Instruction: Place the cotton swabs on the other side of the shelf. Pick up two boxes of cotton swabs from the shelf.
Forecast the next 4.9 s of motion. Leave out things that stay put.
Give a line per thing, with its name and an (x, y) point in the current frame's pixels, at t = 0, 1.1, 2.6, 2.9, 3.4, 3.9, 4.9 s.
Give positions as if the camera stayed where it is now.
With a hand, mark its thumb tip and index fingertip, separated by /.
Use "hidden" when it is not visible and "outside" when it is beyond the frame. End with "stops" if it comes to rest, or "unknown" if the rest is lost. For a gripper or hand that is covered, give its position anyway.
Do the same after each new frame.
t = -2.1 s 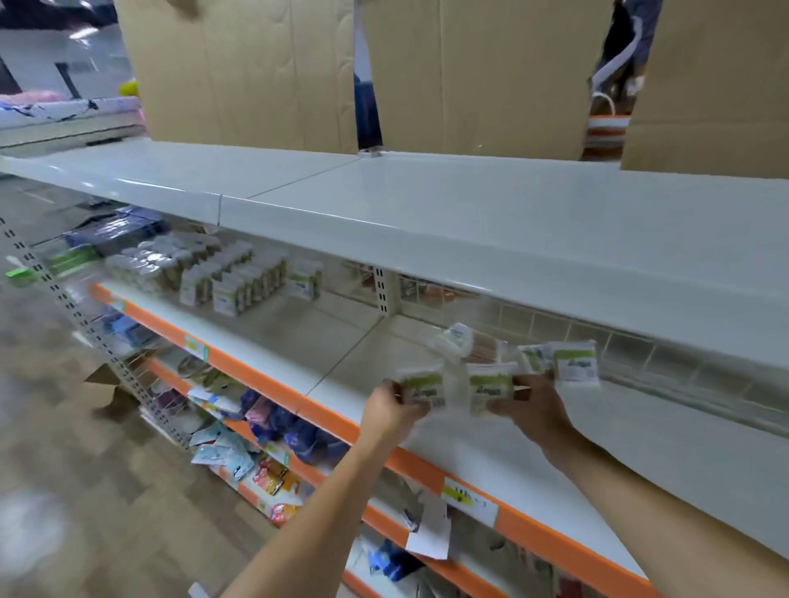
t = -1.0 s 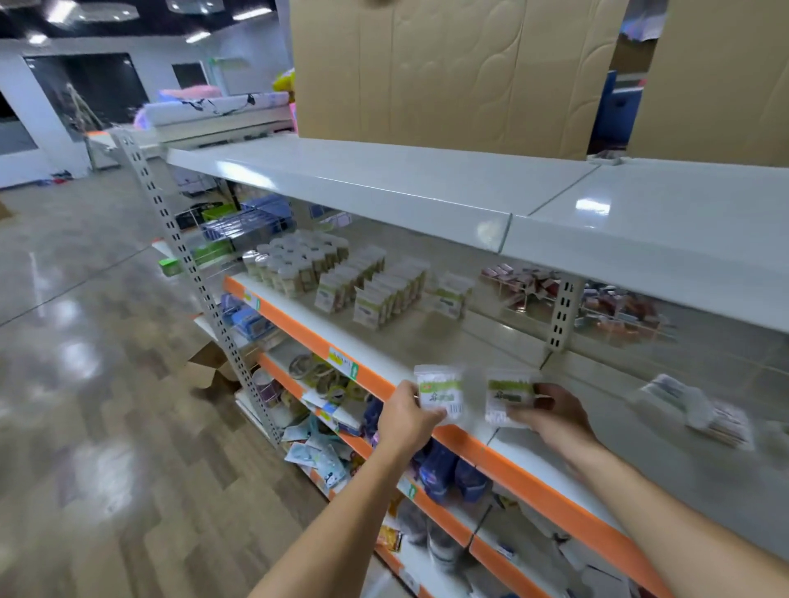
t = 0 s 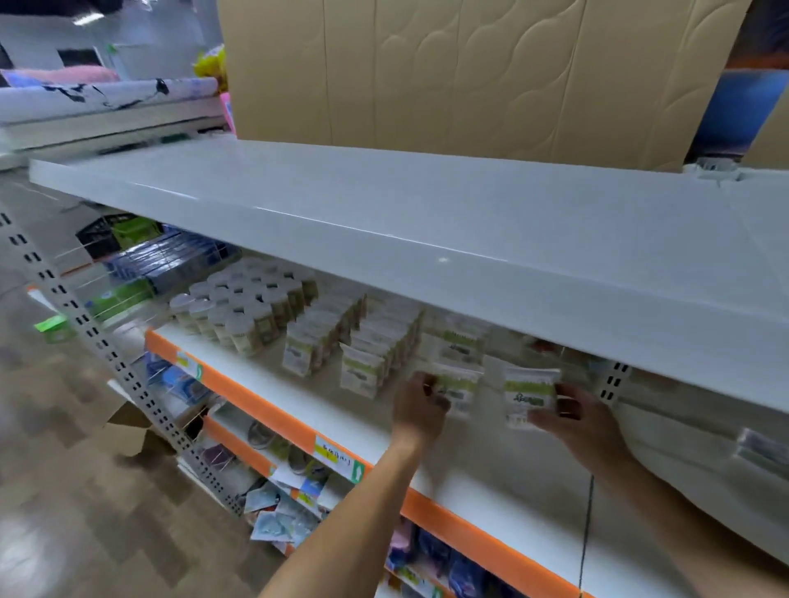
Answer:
cotton swab pack with green label: (455, 387) (423, 342) hidden hidden hidden hidden hidden
cotton swab pack with green label: (531, 396) (487, 386) (451, 364) stops
left hand: (441, 398)/(439, 386) (446, 368)/(440, 351) (469, 413)/(475, 403) (509, 442)/(518, 430) (649, 500)/(654, 485) outside outside
right hand: (530, 416)/(538, 393) (482, 410)/(502, 393) (506, 431)/(519, 412) (561, 482)/(576, 459) (740, 583)/(744, 540) outside outside

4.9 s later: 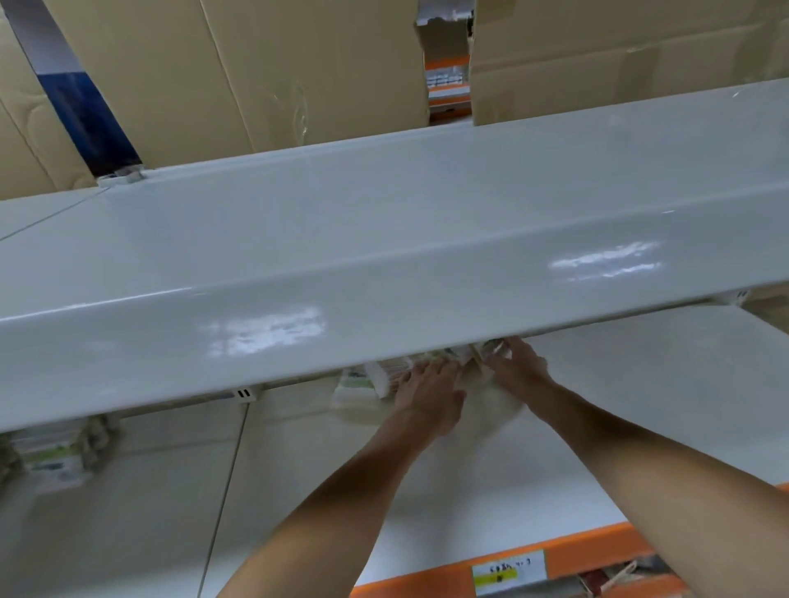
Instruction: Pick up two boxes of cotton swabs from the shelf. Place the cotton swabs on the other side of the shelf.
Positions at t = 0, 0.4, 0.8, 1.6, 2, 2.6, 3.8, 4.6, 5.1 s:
cotton swab pack with green label: (451, 358) (446, 374) (453, 425) (435, 460) (393, 461) (277, 490) (68, 476) hidden hidden
cotton swab pack with green label: (493, 350) (482, 369) (517, 399) (509, 410) (484, 427) (352, 446) (79, 501) (24, 499) (21, 508)
left hand: (463, 388)/(456, 356) (453, 386)/(441, 373) (457, 419)/(438, 382) (434, 442)/(435, 419) (384, 466)/(369, 449) (254, 515)/(231, 516) (9, 503)/(12, 490) outside outside
right hand: (486, 353)/(493, 343) (481, 369)/(492, 365) (511, 408)/(522, 398) (507, 420)/(519, 404) (483, 435)/(497, 422) (355, 473)/(358, 448) (63, 523)/(85, 506) (7, 523)/(32, 495) (9, 520)/(55, 491)

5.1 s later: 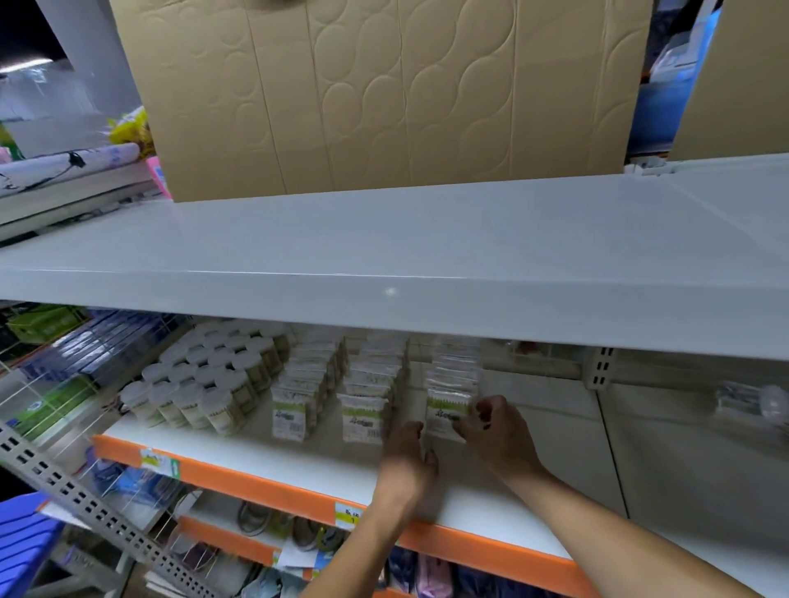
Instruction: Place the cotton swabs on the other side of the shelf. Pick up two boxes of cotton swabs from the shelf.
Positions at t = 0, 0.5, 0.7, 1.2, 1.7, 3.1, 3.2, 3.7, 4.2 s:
cotton swab pack with green label: (738, 399) (738, 399) (738, 399) (738, 399) (738, 399) (768, 463) (771, 466) (697, 463) (694, 470)
cotton swab pack with green label: (775, 406) (775, 406) (775, 406) (775, 406) (775, 406) outside outside outside outside
left hand: (426, 446)/(420, 421) (489, 465)/(484, 440) (564, 474)/(554, 451) (750, 480)/(742, 454) (779, 461)/(771, 425) (755, 458)/outside (755, 463)/outside (747, 466)/(728, 427) (730, 459)/(692, 435)
right hand: (453, 421)/(474, 411) (580, 465)/(565, 433) (653, 486)/(634, 451) outside outside outside outside outside outside

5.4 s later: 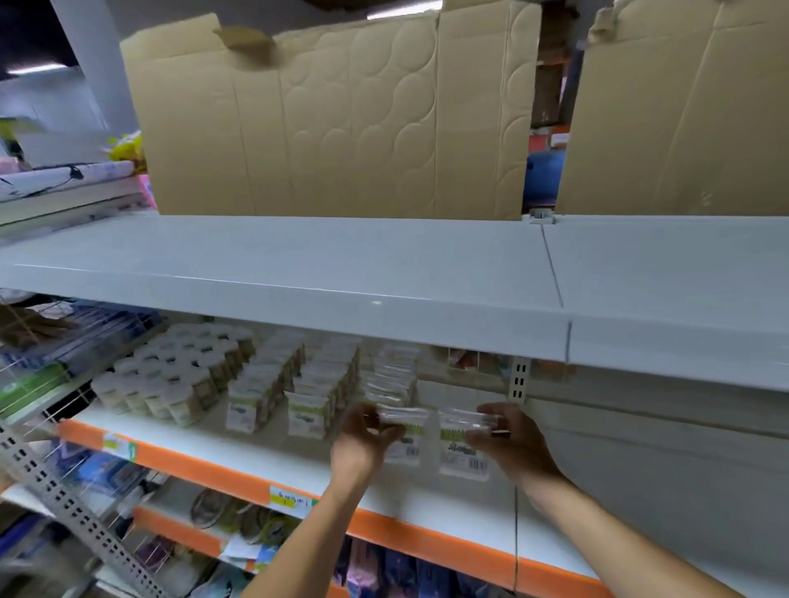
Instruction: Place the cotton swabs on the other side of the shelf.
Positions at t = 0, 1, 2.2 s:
cotton swab pack with green label: (402, 435) (371, 422) hidden
cotton swab pack with green label: (466, 444) (399, 445) (364, 425)
left hand: (405, 427)/(384, 419) (379, 413)/(366, 401) (347, 449)/(347, 423)
right hand: (467, 434)/(478, 409) (405, 445)/(414, 427) (373, 423)/(379, 408)

